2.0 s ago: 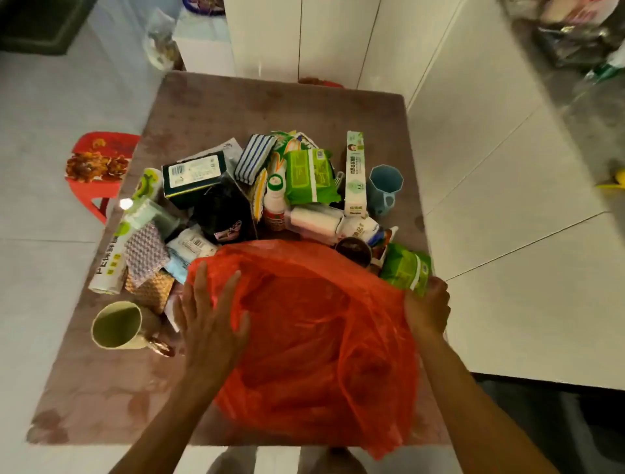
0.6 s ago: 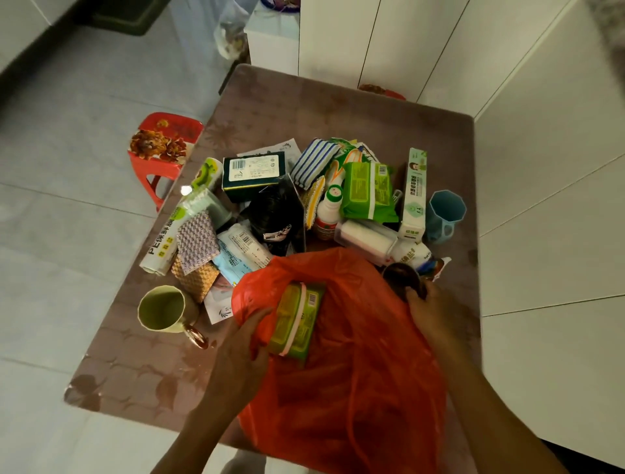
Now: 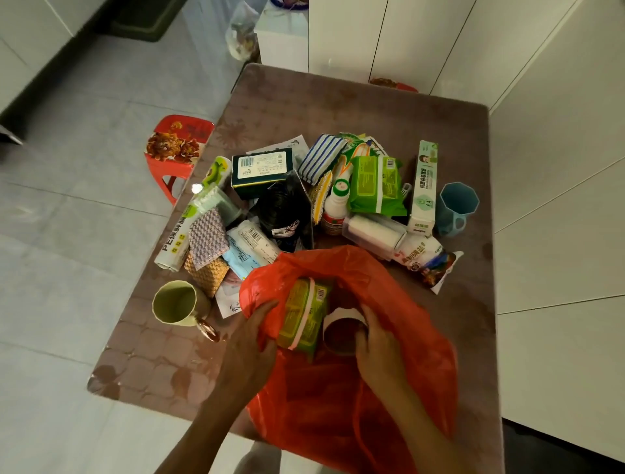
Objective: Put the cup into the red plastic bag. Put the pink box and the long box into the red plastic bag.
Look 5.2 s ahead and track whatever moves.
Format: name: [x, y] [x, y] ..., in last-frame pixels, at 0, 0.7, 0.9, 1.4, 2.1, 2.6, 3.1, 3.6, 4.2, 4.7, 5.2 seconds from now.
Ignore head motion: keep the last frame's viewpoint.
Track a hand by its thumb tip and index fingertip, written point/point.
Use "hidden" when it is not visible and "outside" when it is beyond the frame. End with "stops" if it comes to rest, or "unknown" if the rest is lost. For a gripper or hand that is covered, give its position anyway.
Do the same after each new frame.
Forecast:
red plastic bag: [347, 357] [349, 355] [349, 354] [355, 369] [347, 347] [344, 360] [350, 356] [353, 350] [372, 352] [371, 366] [361, 360]
dark cup with pink crown rim: [344, 330] [355, 295] stops
pale green mug with gold handle: [181, 304] [179, 310] [158, 302] [378, 336] [361, 333] [360, 346] [342, 353] [346, 353] [350, 337] stops
blue octagonal cup: [456, 206] [456, 206] [456, 206] [456, 206] [462, 203] [395, 307] [388, 349] [437, 338] [404, 326] stops
pink translucent box with white roll: [374, 235] [374, 235] [374, 235] [374, 235] [374, 235] [374, 235] [374, 235] [374, 235] [374, 235] [371, 231] [387, 311]
left hand: [275, 329]/[274, 297] [193, 332]/[186, 320] [169, 326]/[162, 319] [365, 355]/[367, 355] [327, 344]/[336, 334] [344, 343]/[362, 307] [331, 359]/[341, 316] [336, 365]/[332, 317] [395, 363]/[408, 336] [279, 344]/[286, 306] [259, 315]/[262, 275]
right hand: [361, 330]/[365, 300] [377, 379]/[364, 349] [381, 376]/[375, 359] [481, 354]/[476, 359] [452, 217]/[452, 224] [406, 340]/[393, 338] [404, 375]/[396, 369] [430, 376]/[458, 331] [516, 365]/[509, 344] [373, 249]/[389, 222] [401, 345]/[404, 287]

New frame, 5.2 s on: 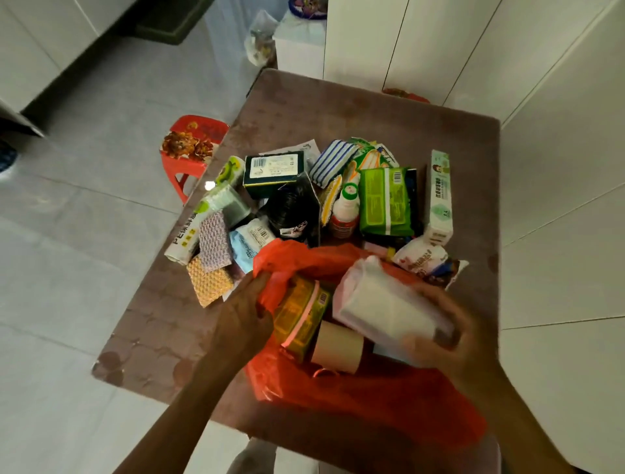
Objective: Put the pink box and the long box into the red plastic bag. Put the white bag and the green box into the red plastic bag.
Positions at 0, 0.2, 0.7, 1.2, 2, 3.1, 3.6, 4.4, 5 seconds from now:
red plastic bag: [361, 362] [364, 344] [368, 365] [373, 361] [368, 360] [357, 361] [358, 341] [348, 349] [356, 352]
pink translucent box with white roll: [391, 311] [315, 330] [303, 372] stops
long white and green box: [439, 197] [439, 197] [439, 197] [442, 188] [340, 347] [370, 370] stops
white printed pouch: [430, 262] [430, 262] [430, 262] [430, 262] [430, 262] [430, 262] [435, 257] [315, 328] [315, 328]
small pink container with yellow lid: [379, 250] [379, 250] [379, 250] [379, 250] [379, 250] [379, 250] [379, 250] [376, 244] [396, 249]
left hand: [263, 311]/[269, 272] [250, 321]/[262, 275] [257, 337]/[272, 290] [290, 319]/[300, 282] [275, 328]/[278, 289] [317, 323]/[307, 312] [281, 298]/[275, 297] [295, 311]/[292, 270] [296, 312]/[296, 272]
right hand: [402, 344]/[408, 289] [316, 356]/[331, 309] [333, 369]/[302, 339] [431, 219]/[466, 207] [398, 395]/[382, 361] [402, 294]/[403, 269] [440, 261]/[447, 255] [384, 245]/[381, 249] [409, 239]/[405, 250]

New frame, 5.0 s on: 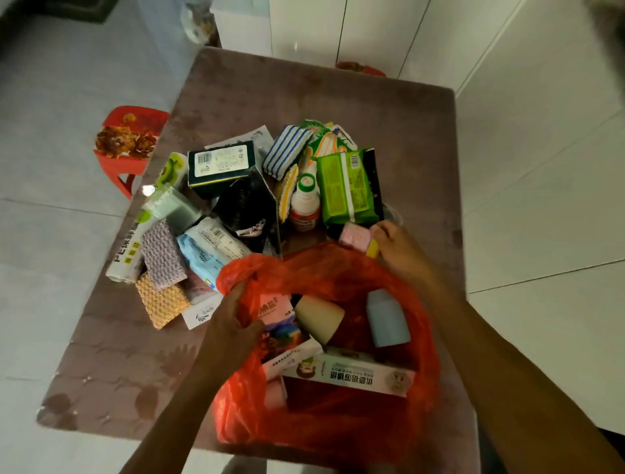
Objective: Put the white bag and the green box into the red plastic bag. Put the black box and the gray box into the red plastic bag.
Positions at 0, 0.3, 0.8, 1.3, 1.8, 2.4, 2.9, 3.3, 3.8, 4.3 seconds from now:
red plastic bag: [327, 357] [324, 356] [332, 340] [323, 361] [314, 373] [317, 364] [325, 333] [322, 350] [310, 351] [329, 330]
small pink container with yellow lid: [359, 239] [364, 322] [357, 329] [357, 329] [357, 329] [357, 329] [357, 329] [357, 329] hidden hidden
green wipes pack: [347, 188] [347, 188] [341, 187] [372, 274] [324, 388] [324, 406] [335, 401] stops
black insole box: [372, 183] [372, 183] [372, 183] [372, 183] [372, 183] [372, 183] [353, 200] [413, 281] [312, 323] [350, 330]
left hand: [260, 322]/[255, 279] [263, 318]/[257, 271] [264, 321]/[255, 271] [255, 319]/[245, 275] [250, 355]/[245, 303] [261, 345]/[255, 301] [280, 336]/[282, 293] [266, 324]/[255, 280] [232, 313]/[224, 289] [296, 305]/[308, 261]
right hand: [372, 227]/[369, 238] [374, 303]/[374, 313] [343, 204]/[354, 196] [400, 280]/[391, 278] [350, 349]/[349, 356] [322, 387]/[320, 364] [359, 213]/[370, 211] [403, 287]/[401, 271] [323, 295]/[344, 251] [408, 221]/[415, 195]

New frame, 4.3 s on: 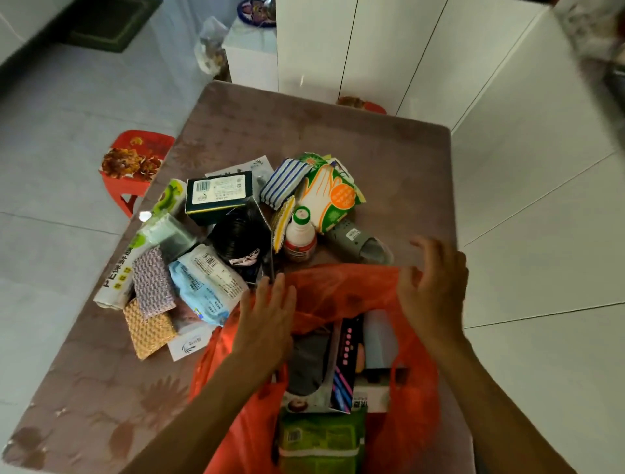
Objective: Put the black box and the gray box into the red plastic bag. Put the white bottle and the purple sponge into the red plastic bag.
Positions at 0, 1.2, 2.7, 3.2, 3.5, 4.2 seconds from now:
red plastic bag: [317, 371] [299, 399] [293, 380] [299, 404] [308, 406] [312, 419]
gray perforated case: [357, 242] [316, 414] [306, 347] stops
white bottle with green cap: [300, 235] [300, 235] [373, 385] [388, 460] outside [400, 473]
left hand: [285, 341]/[300, 295] [232, 330]/[243, 274] outside/[331, 465] outside outside [301, 427]/[304, 428]
right hand: [402, 260]/[409, 234] [318, 450]/[329, 371] [391, 379]/[411, 371] [388, 450]/[401, 431] [381, 466]/[390, 423] [357, 392]/[379, 394]

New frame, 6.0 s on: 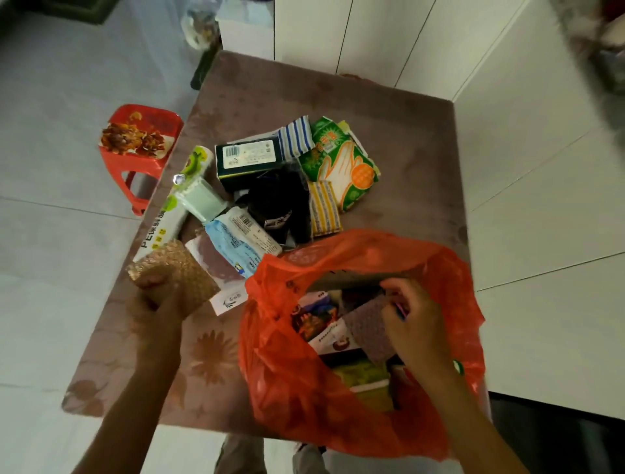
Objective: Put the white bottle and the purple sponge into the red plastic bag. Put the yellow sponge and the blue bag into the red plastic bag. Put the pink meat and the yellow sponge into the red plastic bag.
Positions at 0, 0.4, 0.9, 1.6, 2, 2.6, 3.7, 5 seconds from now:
red plastic bag: [359, 342] [359, 342] [359, 342] [359, 342] [359, 342] [359, 342] [347, 338] [349, 326]
orange-yellow sponge: [176, 278] [378, 322] [378, 329] hidden hidden [378, 386] stops
blue and white wipes pack: [242, 241] [242, 241] [249, 236] [289, 248] [350, 342] [313, 325] [331, 322] [331, 322]
flat white packet with pink disc: [217, 271] [217, 271] [217, 271] [217, 271] [217, 271] [231, 253] [421, 333] [383, 284]
left hand: [180, 289]/[168, 277] [349, 332]/[345, 297] [254, 244]/[244, 247] [276, 246]/[280, 248] [253, 324]/[255, 265] [228, 273]/[214, 272] [342, 333]/[357, 294] [228, 249]/[223, 245]
right hand: [385, 304]/[381, 286] [370, 302]/[382, 281] [380, 333]/[388, 315] [348, 273]/[339, 253] [334, 334]/[338, 308] [330, 299]/[333, 280] [450, 307]/[445, 283] [373, 303]/[373, 291]

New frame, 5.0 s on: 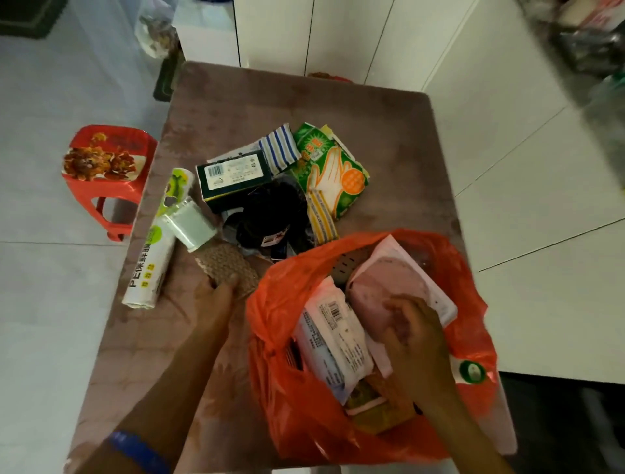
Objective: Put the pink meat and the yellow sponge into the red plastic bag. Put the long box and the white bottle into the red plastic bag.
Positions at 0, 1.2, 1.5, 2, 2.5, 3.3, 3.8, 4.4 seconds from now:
red plastic bag: [369, 347] [385, 350] [395, 376] [427, 386] [390, 359] [365, 327] [422, 355] [429, 380]
flat white packet with pink disc: [395, 296] [412, 319] stops
golden-brown sponge: [229, 269] [415, 418] [415, 418] hidden hidden hidden hidden hidden
white and green cling film roll: [157, 239] [157, 239] [157, 239] [157, 239] [157, 239] [164, 164] [545, 193] [483, 208]
left hand: [227, 279]/[220, 274] [429, 419]/[406, 389] [300, 305]/[308, 324] [324, 252]/[337, 322] [198, 276]/[237, 302] [187, 281]/[173, 247] [427, 366]/[367, 303] [352, 309]/[375, 271]
right hand: [390, 320]/[388, 308] [501, 325]/[502, 342] [516, 300]/[525, 307] outside [410, 336]/[375, 315] [373, 271]/[369, 250] [489, 250]/[480, 211] [460, 298]/[459, 249]

